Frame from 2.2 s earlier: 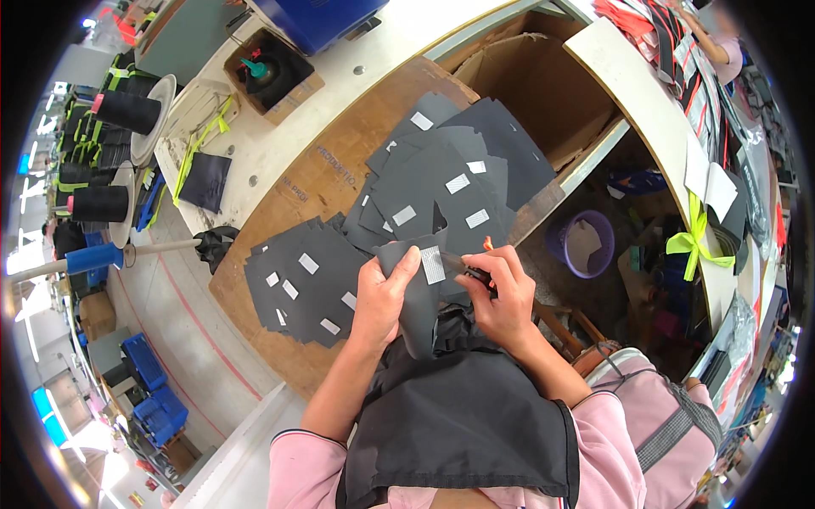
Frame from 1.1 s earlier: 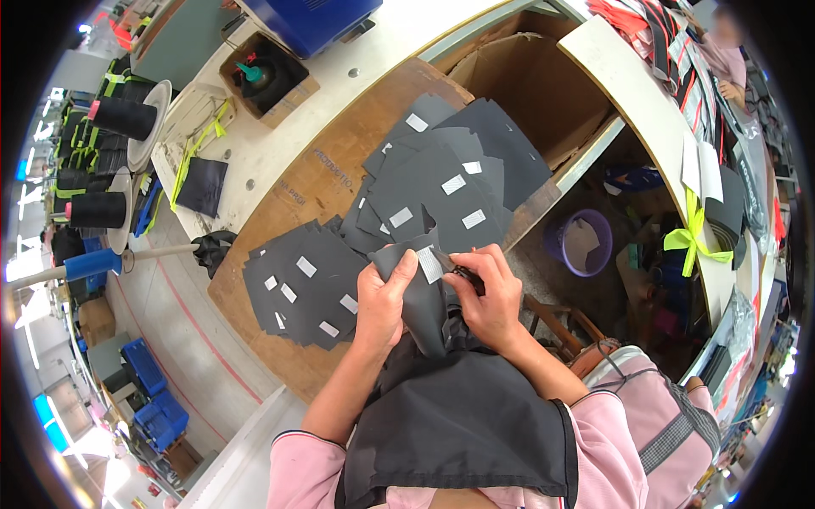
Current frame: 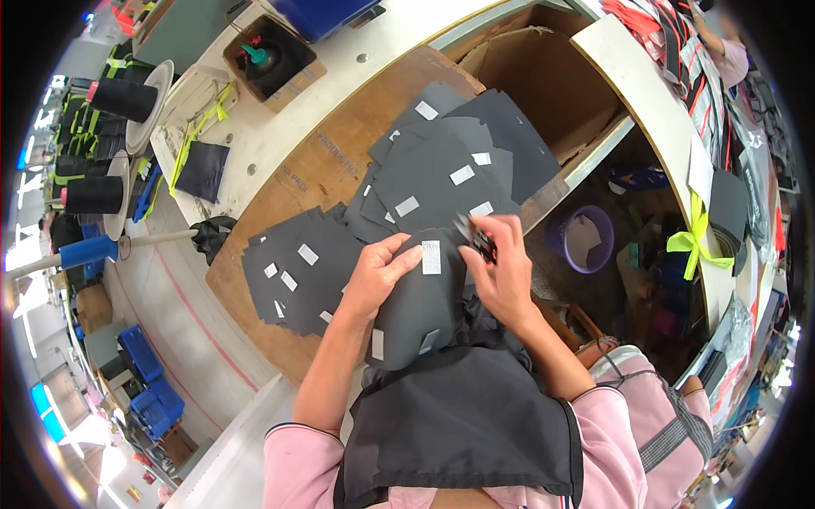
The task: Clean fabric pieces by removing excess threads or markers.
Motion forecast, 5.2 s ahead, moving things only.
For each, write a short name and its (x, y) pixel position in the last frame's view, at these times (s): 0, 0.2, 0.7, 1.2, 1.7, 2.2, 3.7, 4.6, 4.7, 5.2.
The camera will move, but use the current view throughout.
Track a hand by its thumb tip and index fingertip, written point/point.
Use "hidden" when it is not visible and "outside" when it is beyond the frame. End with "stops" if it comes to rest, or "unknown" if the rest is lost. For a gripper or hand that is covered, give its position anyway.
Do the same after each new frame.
black thread snips with orange cord: (475, 237) (468, 266) (465, 264) (482, 235) (460, 275) (477, 226) (477, 237) (447, 229) (449, 235) (478, 250)
gray fabric piece with white patches: (415, 303) (415, 306) (411, 319) (397, 301) (400, 274) (428, 259) (400, 295) (362, 280) (370, 284) (371, 304)
left hand: (422, 252)/(430, 251) (424, 255)/(433, 250) (425, 263)/(433, 256) (402, 242)/(410, 235) (389, 230)/(393, 219) (389, 253)/(369, 211) (392, 264)/(399, 254) (329, 260)/(315, 239) (342, 253)/(315, 221) (393, 257)/(398, 265)
right hand: (465, 246)/(470, 228) (467, 274)/(469, 252) (470, 271)/(468, 255) (472, 250)/(476, 226) (452, 274)/(444, 290) (454, 241)/(452, 232) (459, 248)/(457, 223) (417, 245)/(412, 239) (419, 253)/(415, 245) (464, 253)/(476, 224)

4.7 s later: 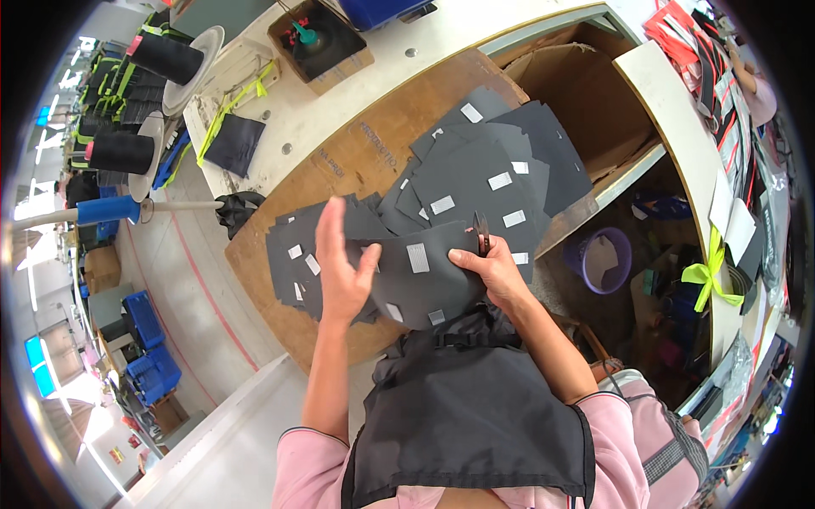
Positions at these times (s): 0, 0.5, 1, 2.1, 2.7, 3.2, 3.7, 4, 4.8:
black thread snips with orange cord: (483, 238) (511, 257) (466, 273) (531, 229) (528, 229) (520, 244) (499, 256) (504, 265) (493, 267)
gray fabric piece with white patches: (415, 276) (421, 296) (415, 320) (333, 261) stops
gray fabric piece with white patches: (472, 202) (472, 202) (472, 202) (472, 202) (493, 225) (482, 274) (466, 288) (464, 290) (448, 300)
left hand: (375, 243)/(352, 208) (428, 254)/(430, 262) (430, 260)/(432, 265) (331, 230)/(318, 199) (488, 202)/(501, 142) (479, 224)/(483, 229) (467, 233)/(470, 243) (470, 237)/(471, 249) (459, 244)/(454, 261)
right hand: (452, 252)/(448, 244) (497, 258)/(512, 231) (468, 286)/(473, 266) (520, 232)/(535, 218) (516, 234)/(529, 229) (512, 249)/(527, 226) (503, 268)/(510, 248) (506, 274)/(514, 256) (498, 281)/(505, 261)

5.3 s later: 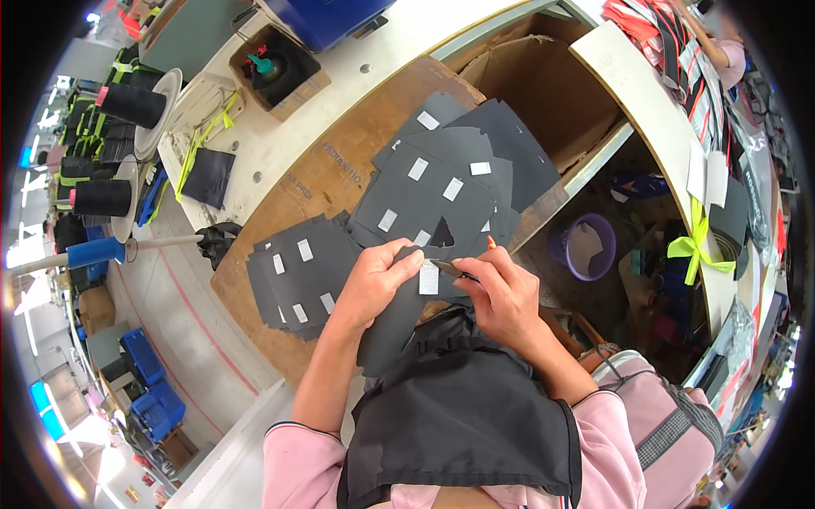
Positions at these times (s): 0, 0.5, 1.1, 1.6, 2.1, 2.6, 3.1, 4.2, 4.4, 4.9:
black thread snips with orange cord: (456, 271) (493, 240) (475, 242) (452, 277) (446, 275) (445, 273) (431, 252) (455, 271) stops
gray fabric piece with white patches: (396, 312) (396, 311) (414, 282) (398, 307) (399, 326) (396, 326) (376, 272) (409, 297) (410, 294) (408, 304)
left hand: (420, 254)/(424, 267) (408, 271)/(412, 280) (396, 266)/(398, 250) (407, 258)/(411, 264) (411, 264)/(415, 277) (405, 261)/(410, 271) (315, 242)/(328, 243) (407, 262)/(395, 238) (415, 268)/(393, 236) (415, 273)/(391, 220)
right hand: (460, 283)/(464, 264) (476, 249)/(473, 219) (453, 248)/(457, 258) (456, 282)/(460, 256) (456, 285)/(453, 270) (461, 280)/(459, 261) (422, 244)/(428, 263) (450, 281)/(457, 258) (446, 277)/(454, 257) (458, 280)/(458, 256)

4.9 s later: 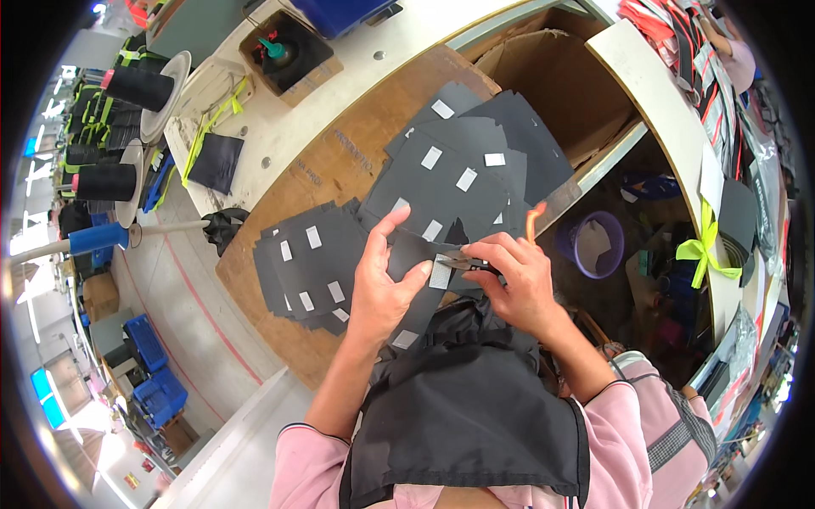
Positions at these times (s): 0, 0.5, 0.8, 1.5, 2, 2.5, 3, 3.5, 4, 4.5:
black thread snips with orange cord: (467, 263) (468, 268) (470, 270) (474, 271) (470, 272) (472, 281) (463, 275) (473, 275) (492, 232) (465, 230)
gray fabric piece with white patches: (418, 295) (412, 297) (415, 297) (415, 302) (419, 278) (423, 277) (428, 278) (424, 302) (420, 298) (417, 282)
left hand: (428, 264)/(403, 208) (429, 273)/(415, 205) (429, 272)/(417, 204) (430, 281)/(446, 253) (425, 286)/(446, 245) (431, 292)/(453, 251) (433, 294)/(452, 250) (430, 284)/(440, 234) (413, 276)/(412, 218) (395, 260)/(401, 227)
right hand: (471, 273)/(473, 248) (475, 279)/(472, 255) (478, 280)/(472, 257) (483, 280)/(479, 257) (480, 283)/(475, 259) (484, 287)/(476, 269) (484, 287)/(477, 268) (479, 282)/(481, 264) (477, 247)/(478, 227) (447, 241)/(453, 246)

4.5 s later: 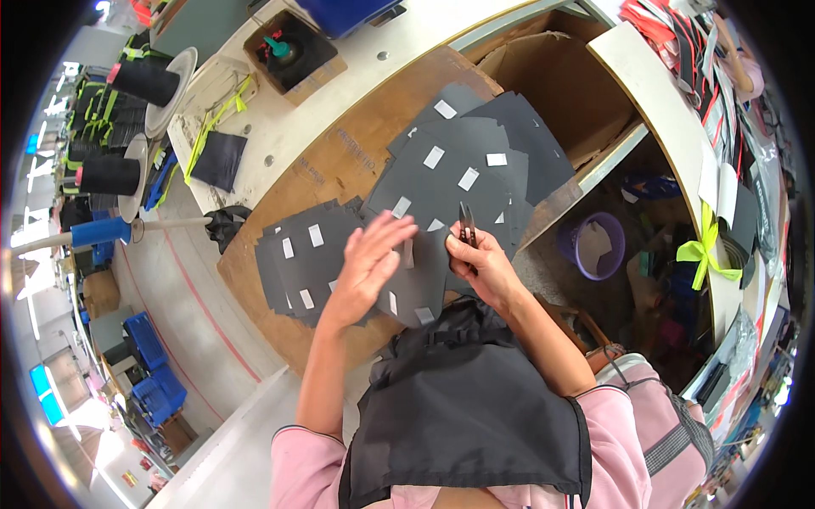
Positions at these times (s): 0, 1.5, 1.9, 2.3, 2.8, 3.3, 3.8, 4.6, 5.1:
black thread snips with orange cord: (466, 229) (454, 275) (501, 235) (508, 211) (508, 211) (479, 244) (476, 253) (476, 257) (491, 225)
gray fabric piece with white patches: (419, 277) (406, 304) (372, 299) (310, 270) stops
gray fabric piece with white patches: (434, 192) (434, 192) (434, 192) (434, 192) (451, 216) (414, 261) (412, 277) (409, 287) (429, 287)
left hand: (397, 258)/(404, 226) (423, 270)/(434, 273) (359, 273)/(367, 269) (329, 228)/(310, 198) (448, 207)/(452, 191) (423, 216)/(419, 215) (436, 239)/(434, 249) (436, 239)/(440, 253) (428, 286)/(429, 275)
right hand: (449, 239)/(454, 245) (471, 283)/(463, 266) (495, 244)/(501, 227) (498, 211)/(512, 199) (494, 215)/(499, 199) (473, 244)/(480, 225) (479, 264)/(481, 243) (477, 264)/(481, 246) (473, 248)/(484, 242)

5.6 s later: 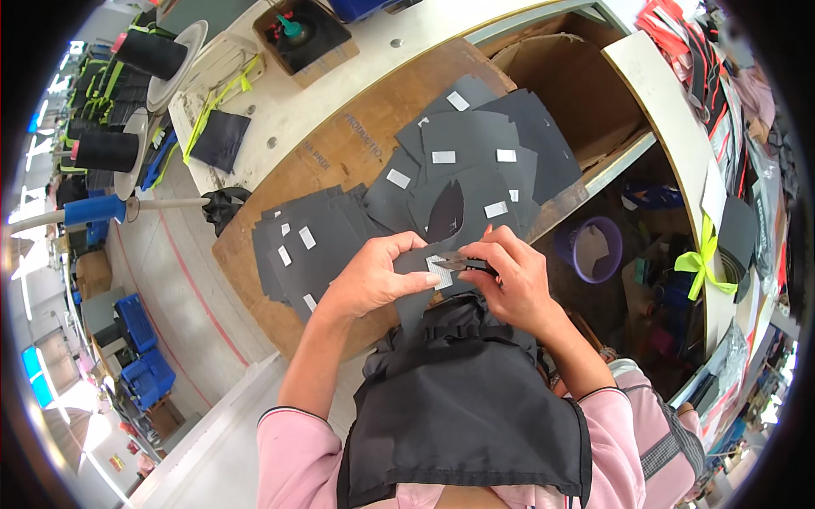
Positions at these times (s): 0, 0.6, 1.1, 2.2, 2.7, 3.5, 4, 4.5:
black thread snips with orange cord: (465, 263) (468, 268) (482, 291) (521, 211) (491, 236) (502, 250) (514, 210) (496, 213)
gray fabric piece with white patches: (423, 288) (425, 285) (438, 237) (433, 242) (440, 260) (428, 270) (439, 263) (443, 269)
left hand: (438, 278)/(434, 263) (437, 287)/(435, 271) (411, 259)/(411, 225) (438, 210)/(436, 208) (430, 206)/(428, 199) (432, 218)/(440, 219) (426, 227)/(436, 230) (442, 240)/(444, 214)
right hand: (466, 271)/(471, 251) (469, 276)/(472, 257) (479, 237)/(460, 234) (507, 213)/(502, 183) (475, 243)/(485, 215) (483, 251)/(487, 230) (487, 224)/(487, 196) (475, 222)/(486, 231)

